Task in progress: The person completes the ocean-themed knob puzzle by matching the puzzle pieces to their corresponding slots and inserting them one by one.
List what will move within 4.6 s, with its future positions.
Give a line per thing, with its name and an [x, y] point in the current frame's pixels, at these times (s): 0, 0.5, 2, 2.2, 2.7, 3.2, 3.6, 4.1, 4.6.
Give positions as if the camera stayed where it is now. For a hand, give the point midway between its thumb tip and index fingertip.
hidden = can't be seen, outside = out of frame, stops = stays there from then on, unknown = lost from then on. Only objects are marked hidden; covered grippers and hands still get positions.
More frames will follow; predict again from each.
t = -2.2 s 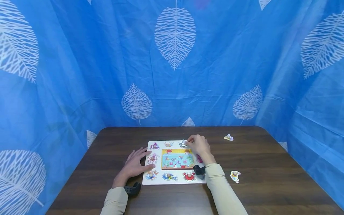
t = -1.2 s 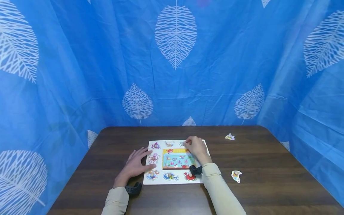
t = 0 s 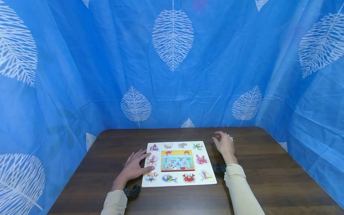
yellow and purple angelfish puzzle piece: [227, 138] [226, 138] [221, 143] [218, 142] [212, 140] [206, 150] [204, 161] [205, 175] [205, 176]
right hand: [216, 136] [225, 137] [223, 144] [221, 143] [216, 141] [209, 151] [207, 163] [208, 176] [208, 178]

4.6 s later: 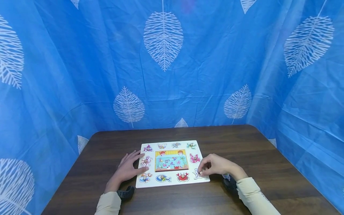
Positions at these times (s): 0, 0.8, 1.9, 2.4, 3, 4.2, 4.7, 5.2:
orange and white sea animal puzzle piece: hidden hidden [226, 174] [225, 172] [215, 164] [182, 151] [174, 148] [164, 147]
right hand: [201, 176] [204, 172] [228, 172] [225, 172] [215, 166] [184, 152] [174, 151] [165, 149]

